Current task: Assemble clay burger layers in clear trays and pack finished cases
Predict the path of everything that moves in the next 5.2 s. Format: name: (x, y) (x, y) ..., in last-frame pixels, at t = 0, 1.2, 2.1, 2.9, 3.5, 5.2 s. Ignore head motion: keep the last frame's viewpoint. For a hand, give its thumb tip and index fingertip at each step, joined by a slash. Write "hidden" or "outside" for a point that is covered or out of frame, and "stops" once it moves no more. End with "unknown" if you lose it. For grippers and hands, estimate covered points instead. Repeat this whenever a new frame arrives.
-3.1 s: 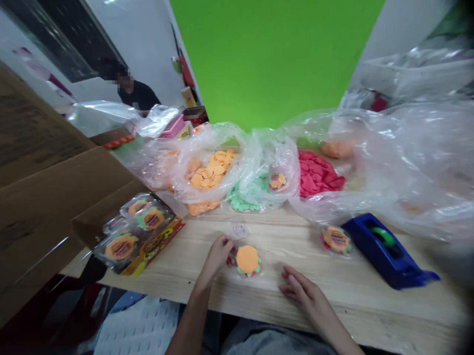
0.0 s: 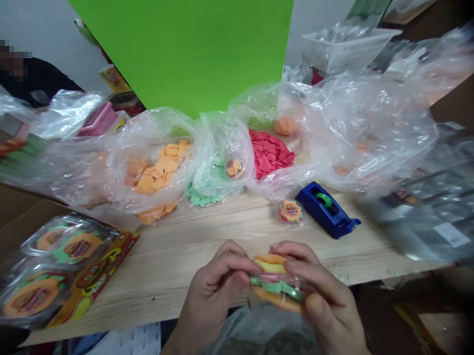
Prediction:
clay burger in clear case: (276, 281) (276, 298) (261, 308) (278, 312) (276, 287) (243, 235)
left hand: (243, 274)/(257, 276) (259, 280)/(256, 289) (251, 290)/(258, 294) (272, 293)/(270, 295) (263, 265)/(261, 275) (226, 228)/(228, 231)

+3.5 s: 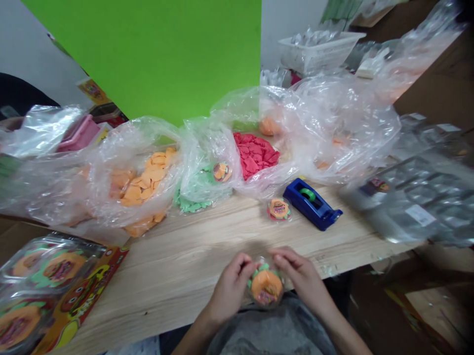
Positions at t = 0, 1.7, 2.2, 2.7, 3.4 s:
clay burger in clear case: (266, 285) (229, 237) (243, 229) (239, 232) (245, 231)
left hand: (252, 265)/(252, 275) (212, 232)/(214, 234) (218, 222)/(226, 227) (212, 228)/(223, 226) (225, 230)/(240, 228)
right hand: (276, 261)/(270, 261) (335, 221)/(337, 229) (327, 314)/(312, 312) (259, 254)/(261, 274) (258, 260)/(261, 280)

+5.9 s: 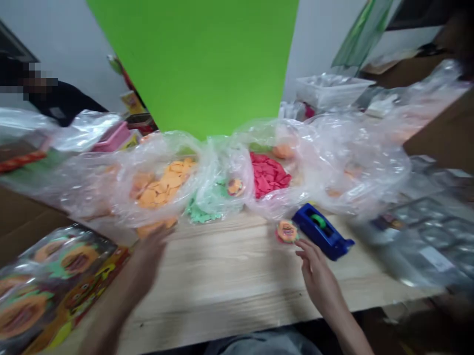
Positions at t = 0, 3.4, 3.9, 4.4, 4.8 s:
clay burger in clear case: (236, 186) (233, 190) (251, 207) (268, 233) (267, 238)
left hand: (192, 243)/(194, 233) (237, 192)/(231, 181) (238, 204)/(247, 177) (239, 223)/(259, 195) (241, 235)/(249, 193)
right hand: (300, 256)/(296, 246) (343, 238)/(343, 248) unknown

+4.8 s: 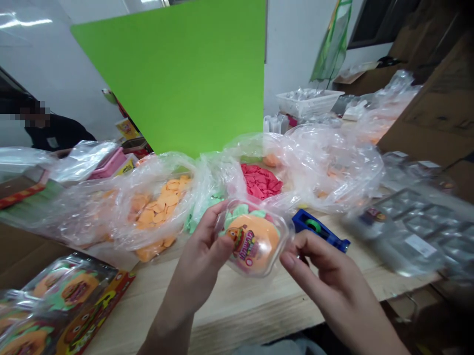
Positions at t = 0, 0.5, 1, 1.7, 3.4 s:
clay burger in clear case: (252, 240) (250, 248) (264, 242) (268, 259) (199, 324)
left hand: (225, 236)/(235, 203) (240, 226)/(244, 216) (256, 220)/(269, 223) (253, 222)/(288, 243) (195, 278)/(211, 302)
right hand: (283, 259)/(289, 272) (262, 267)/(268, 272) (272, 266)/(286, 274) (303, 285)/(315, 264) (207, 313)/(196, 317)

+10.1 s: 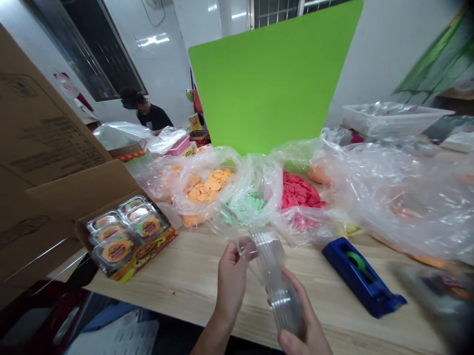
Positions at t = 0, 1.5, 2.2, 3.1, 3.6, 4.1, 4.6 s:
stack of clear clamshell trays: (276, 279) (302, 270) (279, 273) (276, 289) (293, 275) (275, 274) (289, 279)
clear clamshell tray: (248, 247) (185, 272) (179, 280) stops
clear clamshell tray: hidden hidden hidden (249, 232) (230, 274) (212, 282) (212, 282)
left hand: (253, 245)/(252, 238) (183, 257)/(182, 259) (264, 289)/(271, 278) (254, 252)/(252, 247) (224, 254)/(220, 244) (253, 283)/(254, 268) (251, 261)/(247, 255)
right hand: (286, 335)/(283, 272) (313, 292)/(300, 276) (301, 317)/(285, 275) (293, 332)/(279, 281) (308, 292)/(295, 277) (306, 302)/(278, 275) (306, 322)/(287, 277)

